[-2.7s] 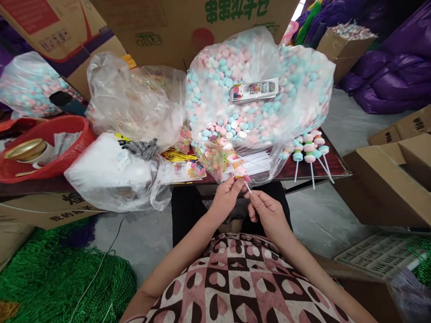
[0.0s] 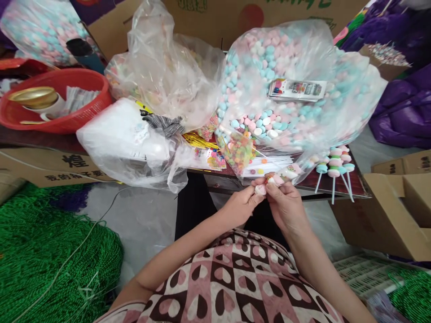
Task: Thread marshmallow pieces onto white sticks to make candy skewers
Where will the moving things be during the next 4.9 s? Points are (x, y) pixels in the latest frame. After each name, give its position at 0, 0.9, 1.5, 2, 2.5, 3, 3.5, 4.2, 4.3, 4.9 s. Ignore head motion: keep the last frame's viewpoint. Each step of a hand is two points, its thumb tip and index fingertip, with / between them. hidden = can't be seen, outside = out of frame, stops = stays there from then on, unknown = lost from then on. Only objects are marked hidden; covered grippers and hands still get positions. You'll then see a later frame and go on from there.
wrapped marshmallow skewer: (273, 181) (178, 151) (179, 146) (181, 145) (188, 145) (205, 142) (204, 139) (221, 144) (221, 146) (228, 145)
gold twist tie: hidden hidden (209, 144) (212, 145) (215, 144) (206, 155) (206, 155) (217, 159) (217, 162) (226, 161)
left hand: (266, 194)/(263, 201) (186, 160)/(193, 168) (187, 157)/(195, 165) (189, 154)/(197, 162) (195, 154)/(202, 164) (212, 155)/(209, 164) (206, 150)/(209, 161) (216, 154)/(221, 170) (219, 158)/(221, 175) (225, 159)/(230, 173)
right hand: (266, 183)/(266, 178) (210, 144)/(211, 146) (217, 145)/(215, 145) (219, 146)/(216, 142) (220, 145)/(220, 144) (213, 156)/(209, 156) (213, 156)/(209, 156) (220, 157)/(224, 163) (221, 160)/(224, 164) (229, 159)/(230, 165)

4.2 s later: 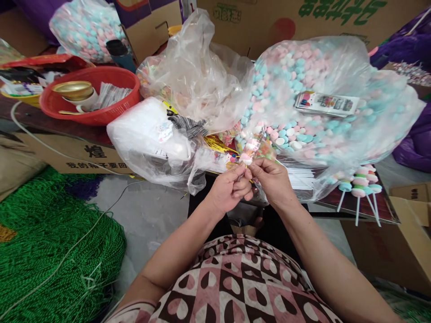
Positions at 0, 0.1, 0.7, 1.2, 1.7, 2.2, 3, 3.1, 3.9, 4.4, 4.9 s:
wrapped marshmallow skewer: (250, 150) (251, 152) (257, 152) (270, 167) (261, 158) (258, 157) (261, 159) (261, 160) (260, 157) (257, 204) (273, 185)
gold twist tie: (243, 164) (245, 168) (252, 168) (260, 183) (254, 174) (252, 172) (253, 172) (254, 173) (283, 149) (265, 176) (271, 196)
left hand: (244, 159)/(249, 176) (247, 164)/(250, 182) (250, 165)/(258, 180) (260, 177)/(257, 198) (250, 171)/(257, 186) (253, 167)/(252, 181) (257, 173)/(254, 184) (259, 176)/(255, 187) (235, 161)/(243, 174) (265, 186)/(265, 184) (262, 182)/(271, 176)
right hand: (247, 163)/(249, 170) (249, 166)/(250, 170) (256, 166)/(255, 172) (262, 175)/(252, 176) (255, 172)/(253, 176) (258, 172)/(256, 178) (258, 174)/(257, 178) (258, 174)/(259, 181) (283, 153)/(278, 160) (270, 176)/(266, 183) (278, 196)/(275, 202)

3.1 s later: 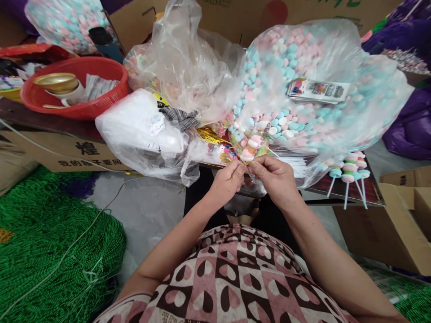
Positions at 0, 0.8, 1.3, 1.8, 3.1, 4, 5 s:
wrapped marshmallow skewer: (251, 148) (248, 144) (246, 189) (263, 171) hidden hidden hidden
gold twist tie: (244, 161) (270, 134) (253, 162) (260, 182) hidden hidden hidden
left hand: (249, 164)/(246, 176) (223, 147)/(233, 162) (252, 171)/(253, 169) (252, 169)/(261, 163) (257, 168)/(267, 170) (239, 157)/(240, 156) (218, 147)/(214, 146)
right hand: (249, 162)/(250, 169) (270, 138)/(266, 146) (259, 163)/(255, 169) (266, 181)/(264, 188) (334, 273)/(343, 288) (293, 181)/(282, 181) (225, 165)/(222, 155)

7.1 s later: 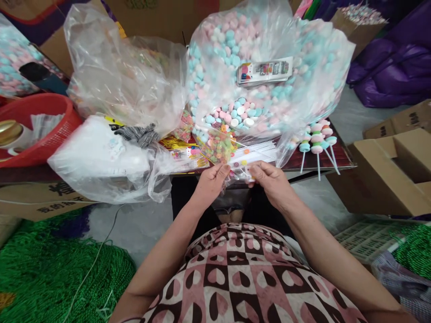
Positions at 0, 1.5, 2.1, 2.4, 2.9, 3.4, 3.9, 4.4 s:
marshmallow skewer with blue end: hidden (327, 132) (343, 127) (303, 152) (286, 165) (289, 172) (286, 178) (276, 183)
printed clear candy wrapper: (238, 173) (255, 163) (250, 159) (252, 162) (253, 166) (255, 171) (260, 175) (261, 180)
left hand: (229, 165)/(227, 179) (245, 167)/(242, 172) (240, 161)/(237, 165) (238, 164)/(239, 167) (235, 166)/(237, 170) (237, 169)/(240, 171) (239, 171)/(243, 172) (247, 174)/(249, 174)
right hand: (248, 168)/(246, 173) (337, 148)/(330, 150) (362, 147)/(351, 152) (337, 165)/(329, 168) (325, 174)/(319, 176) (327, 181)/(320, 182) (326, 183)/(316, 186) (305, 188)/(302, 191)

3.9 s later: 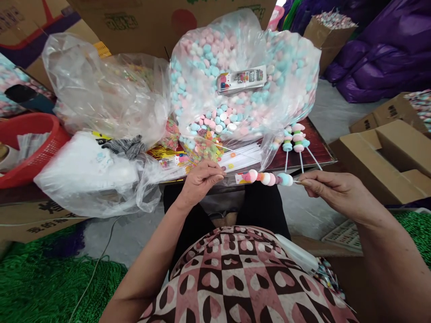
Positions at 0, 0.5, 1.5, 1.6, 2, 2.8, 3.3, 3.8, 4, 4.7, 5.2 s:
marshmallow skewer with blue end: (269, 179) (260, 184) (221, 161) (218, 160) (209, 153) (201, 164) (212, 172) (219, 158) (214, 157) (205, 160) (204, 160)
printed clear candy wrapper: (242, 179) (244, 183) (207, 152) (205, 152) (196, 139) (190, 152) (204, 161) (217, 152) (212, 152) (203, 157) (201, 156)
left hand: (222, 176)/(226, 176) (229, 178)/(232, 178) (212, 141)/(219, 137) (213, 142)/(217, 142) (216, 155)/(219, 149) (184, 145)/(202, 140) (207, 161)/(218, 160) (222, 170)/(230, 173) (223, 174)/(221, 184) (212, 167)/(219, 163) (220, 171)/(226, 167)
right hand: (302, 182)/(297, 184) (285, 188)/(285, 190) (242, 177)/(239, 182) (242, 177)/(237, 181) (232, 188)/(226, 190) (226, 194)/(221, 199) (224, 192)/(221, 198) (228, 186)/(225, 191) (229, 187)/(226, 192) (226, 186)/(224, 192) (220, 192)/(224, 202)

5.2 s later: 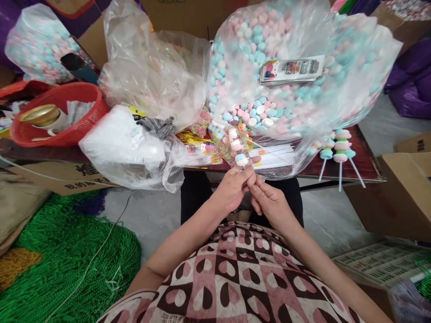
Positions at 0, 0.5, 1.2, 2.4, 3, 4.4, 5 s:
marshmallow skewer with blue end: (238, 150) (257, 165) (225, 157) (188, 144) (192, 140) (223, 142) (248, 157)
printed clear candy wrapper: (236, 145) (259, 160) (226, 153) (186, 140) (192, 136) (225, 137) (251, 153)
gold twist tie: hidden hidden hidden (221, 148) (204, 147) (221, 157) (238, 172)
left hand: (257, 164)/(260, 162) (263, 188)/(262, 198) (222, 170)/(225, 179) (191, 146)/(197, 156) (196, 148)/(202, 158) (221, 151)/(222, 166) (239, 167)/(236, 184)
right hand: (250, 186)/(249, 197) (255, 167)/(252, 156) (214, 159)/(218, 156) (222, 150)/(225, 154) (207, 142)/(214, 147) (226, 160)/(227, 163) (238, 172)/(236, 168)

